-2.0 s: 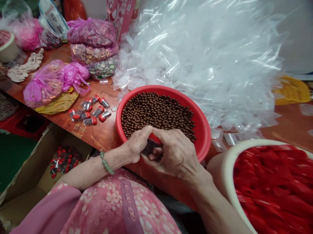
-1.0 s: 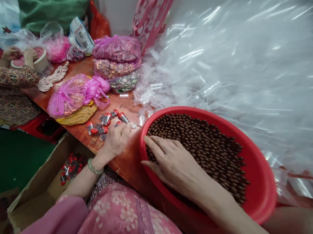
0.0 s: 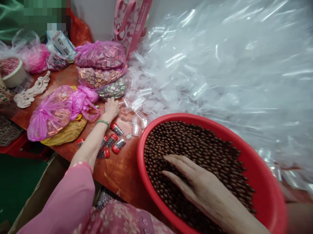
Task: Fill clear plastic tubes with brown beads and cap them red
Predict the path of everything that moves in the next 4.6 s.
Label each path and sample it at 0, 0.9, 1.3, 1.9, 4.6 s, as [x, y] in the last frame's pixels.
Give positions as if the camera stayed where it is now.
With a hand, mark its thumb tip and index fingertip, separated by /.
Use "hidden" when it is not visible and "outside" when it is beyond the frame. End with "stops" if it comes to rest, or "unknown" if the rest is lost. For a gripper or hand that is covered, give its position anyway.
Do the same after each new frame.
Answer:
clear plastic tube: [131, 117] [195, 157] [193, 159] [191, 161] [207, 167]
left hand: [120, 107]/[119, 106] [181, 169]/[192, 158] [175, 164]/[176, 147] [177, 167]/[188, 147] [239, 191]/[225, 170]
right hand: [165, 170]/[161, 158] [190, 166]/[196, 146] [219, 172]/[206, 175] [196, 173]/[183, 152] outside

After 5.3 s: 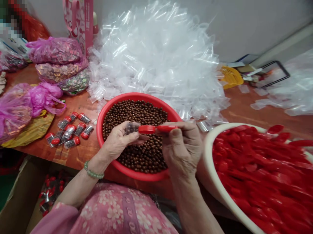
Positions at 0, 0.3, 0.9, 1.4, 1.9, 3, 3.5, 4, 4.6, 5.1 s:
clear plastic tube: [132, 129] [127, 130] [127, 131] [125, 129] [129, 136] [130, 135] [127, 136] stops
red plastic cap: [156, 129] [149, 136] [138, 138] [144, 129] [136, 128] [145, 132] [132, 128] [127, 127] stops
left hand: [144, 134]/[140, 128] [137, 137]/[133, 129] [138, 140]/[133, 130] [134, 132]/[134, 131] [139, 140]/[138, 140] [137, 138]/[139, 135] [138, 138]/[137, 139] [131, 134]/[133, 137] [128, 133]/[131, 140] [132, 129]/[132, 136]
right hand: [175, 129]/[174, 128] [160, 135]/[159, 133] [143, 135]/[138, 131] [144, 131]/[145, 126] [135, 129]/[136, 125] [146, 134]/[141, 132] [135, 131]/[134, 127] [123, 143]/[124, 122] [122, 140]/[121, 124] [121, 140]/[121, 120]

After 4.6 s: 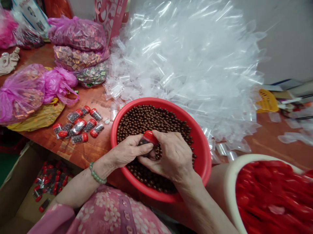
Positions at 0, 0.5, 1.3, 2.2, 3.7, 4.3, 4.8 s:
clear plastic tube: hidden hidden hidden hidden [148, 136] [152, 142] [159, 144]
handful of brown beads: hidden hidden hidden hidden [186, 130] [174, 130] hidden
left hand: [158, 145]/[153, 152] [159, 141]/[153, 147] [148, 127]/[153, 142] unknown
right hand: [140, 149]/[148, 133] [139, 149]/[146, 126] [135, 153]/[149, 125] [136, 136]/[134, 131] [201, 105]/[177, 121] [192, 108]/[172, 120] [186, 126]/[169, 124]

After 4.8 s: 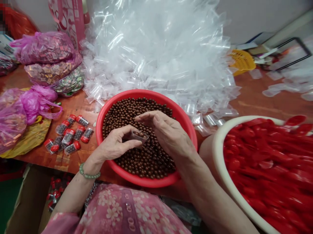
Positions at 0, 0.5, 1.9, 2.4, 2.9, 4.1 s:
clear plastic tube: [138, 137] [138, 134] [138, 139] [143, 144] [145, 143] [161, 156]
left hand: [142, 142]/[141, 138] [143, 141]/[143, 134] [146, 152]/[147, 131] [159, 152]/[157, 142] [160, 150]/[156, 144] [169, 168]/[173, 160]
right hand: [152, 117]/[140, 117] [146, 141]/[143, 125] unknown

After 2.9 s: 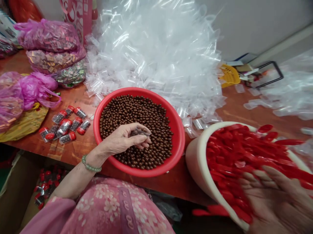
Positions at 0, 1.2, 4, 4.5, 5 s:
clear plastic tube: [140, 133] [153, 146] hidden [140, 130] [144, 140]
left hand: [153, 138]/[150, 136] [159, 157]/[164, 151] unknown
right hand: [270, 173]/[258, 171] [161, 153]/[153, 139] outside [244, 194]/[241, 190] [233, 159]/[246, 154]

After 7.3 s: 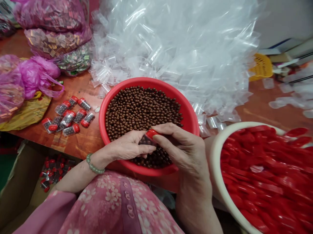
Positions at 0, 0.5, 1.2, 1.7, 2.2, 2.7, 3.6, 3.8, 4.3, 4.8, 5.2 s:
clear plastic tube: [146, 140] [149, 138] [152, 142] [148, 146] [98, 171] hidden hidden hidden hidden hidden hidden
red plastic cap: [153, 135] [154, 131] [154, 131] [153, 137] [103, 163] hidden hidden hidden hidden hidden hidden
clear plastic tube: hidden hidden hidden hidden hidden hidden hidden hidden [182, 110] [153, 122] [157, 120]
left hand: [159, 150]/[150, 150] [170, 144]/[156, 148] [170, 133]/[163, 150] [150, 124]/[155, 147] [99, 154]/[106, 166] [69, 137]/[69, 132] [112, 104]/[113, 100] [125, 108]/[126, 106] [132, 117]/[131, 104] [136, 116]/[134, 106] [137, 116]/[134, 106]
right hand: [153, 138]/[150, 133] [136, 147]/[152, 120] [142, 148]/[155, 122] [136, 151]/[152, 128] [119, 171]/[111, 156] [157, 129]/[155, 121] [199, 104]/[204, 101] [203, 103]/[210, 95] [180, 117]/[178, 109] [156, 125]/[150, 120] [155, 121]/[157, 123]

